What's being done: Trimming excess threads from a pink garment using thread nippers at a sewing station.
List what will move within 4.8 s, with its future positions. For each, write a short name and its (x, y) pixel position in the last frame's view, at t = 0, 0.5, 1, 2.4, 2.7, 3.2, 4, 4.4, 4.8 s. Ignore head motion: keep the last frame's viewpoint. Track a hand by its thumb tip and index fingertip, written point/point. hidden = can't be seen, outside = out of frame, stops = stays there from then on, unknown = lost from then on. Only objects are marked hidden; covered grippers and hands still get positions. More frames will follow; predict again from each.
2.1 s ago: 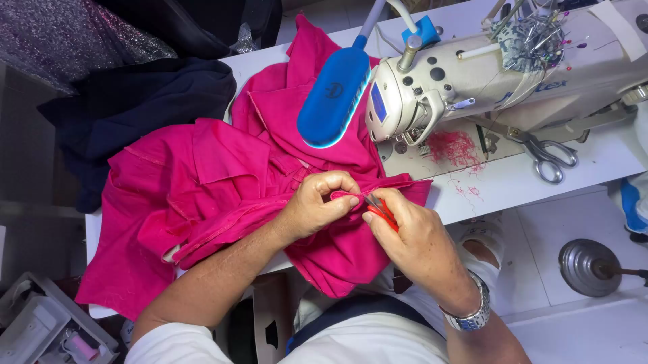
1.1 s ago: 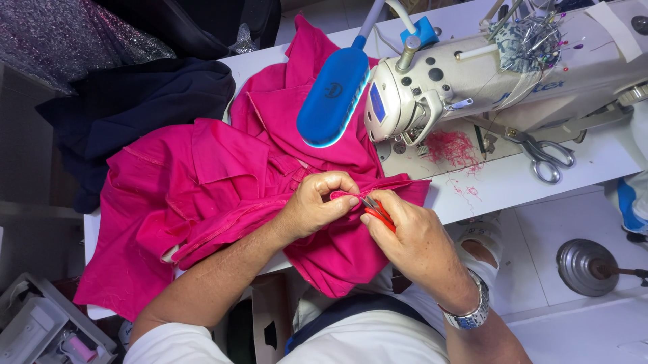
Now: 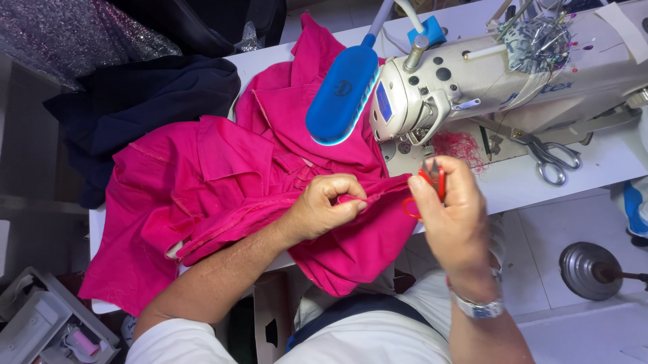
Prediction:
red thread nippers: (432, 182) (382, 214) (381, 213) (381, 214) (380, 213) (392, 202) (386, 217) stops
right hand: (419, 181)/(425, 169) (372, 219)/(369, 202) (372, 219)/(370, 202) (373, 219)/(371, 204) (371, 218)/(371, 204) (380, 202)/(385, 185) (373, 220)/(374, 204) stops

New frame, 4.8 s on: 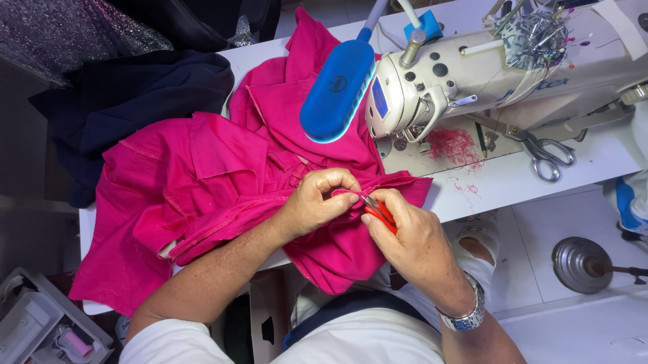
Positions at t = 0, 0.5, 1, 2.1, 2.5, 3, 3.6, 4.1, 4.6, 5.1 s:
red thread nippers: (380, 211) (379, 212) (378, 212) (378, 211) (382, 208) (442, 185) (395, 195) (392, 206) (375, 200) (372, 200)
right hand: (367, 218)/(369, 203) (369, 218)/(369, 202) (370, 217)/(368, 202) (369, 215)/(369, 201) (370, 213)/(372, 195) (430, 179)/(440, 157) (382, 198)/(389, 179) (377, 206)/(374, 175) (375, 208)/(368, 183) (372, 206)/(363, 181)

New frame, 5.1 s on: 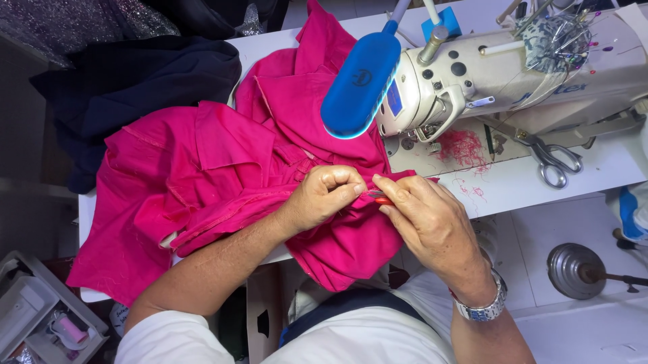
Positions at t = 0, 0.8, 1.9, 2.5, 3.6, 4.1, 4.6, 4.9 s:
pink garment: (260, 164) (260, 163) (259, 166) (261, 163) (261, 163) (259, 165) (265, 168) (282, 165)
red thread nippers: (383, 198) (380, 198) (402, 191) (382, 197) (379, 197) (374, 194) (406, 203) (399, 233)
left hand: (363, 187)/(361, 199) (363, 190)/(362, 198) (361, 193)/(360, 197) (361, 193)/(364, 194) (364, 196)/(366, 196) (363, 198)/(364, 196) (357, 184)/(361, 184) (363, 174)/(356, 180)
right hand: (382, 204)/(374, 178) (377, 203)/(369, 174) (386, 193)/(386, 167) (382, 202)/(376, 176) (381, 201)/(375, 175) (376, 198)/(369, 176) (394, 196)/(391, 192) (390, 219)/(394, 214)

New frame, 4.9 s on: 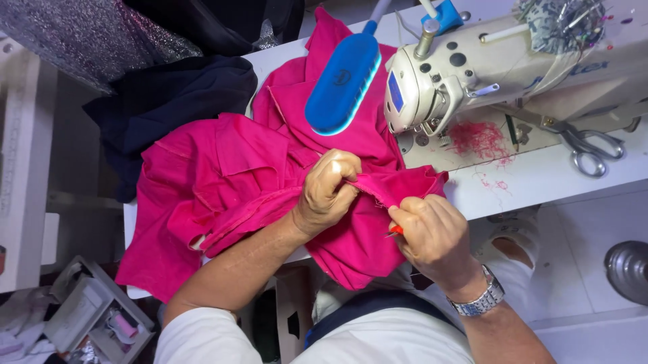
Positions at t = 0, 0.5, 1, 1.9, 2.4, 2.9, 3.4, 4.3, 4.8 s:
pink garment: (283, 170) (287, 181) (266, 184) (282, 165) (275, 166) (275, 167) (281, 170) (269, 167) (270, 167)
red thread nippers: (397, 231) (421, 223) (425, 255) (418, 177) (425, 182) (440, 179) (431, 186) (406, 196) (400, 195)
left hand: (362, 176)/(355, 182) (368, 246)/(369, 233) (336, 227)/(339, 211) (355, 181)/(361, 169) (350, 177)/(353, 168) (344, 184)/(365, 162) (379, 200)/(389, 184) (375, 181)/(382, 179) (374, 183)/(384, 181)
right hand: (388, 217)/(392, 213) (421, 212)/(421, 218) (399, 260)/(389, 241) (394, 188)/(395, 174) (402, 187)/(403, 182) (413, 184)/(416, 178) (405, 187)/(406, 183) (392, 199)/(393, 178) (395, 198)/(396, 179)

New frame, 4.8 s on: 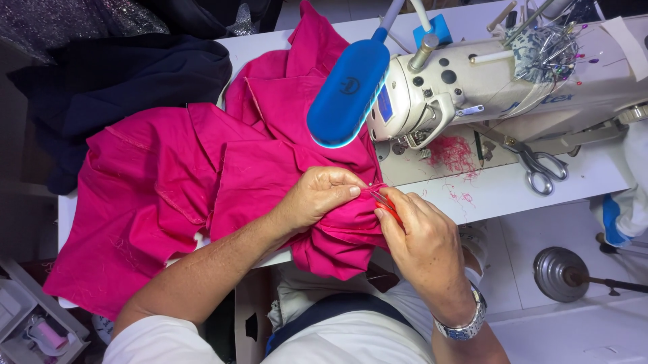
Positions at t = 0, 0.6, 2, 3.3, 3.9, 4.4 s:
red thread nippers: (388, 207) (387, 208) (383, 205) (379, 199) stops

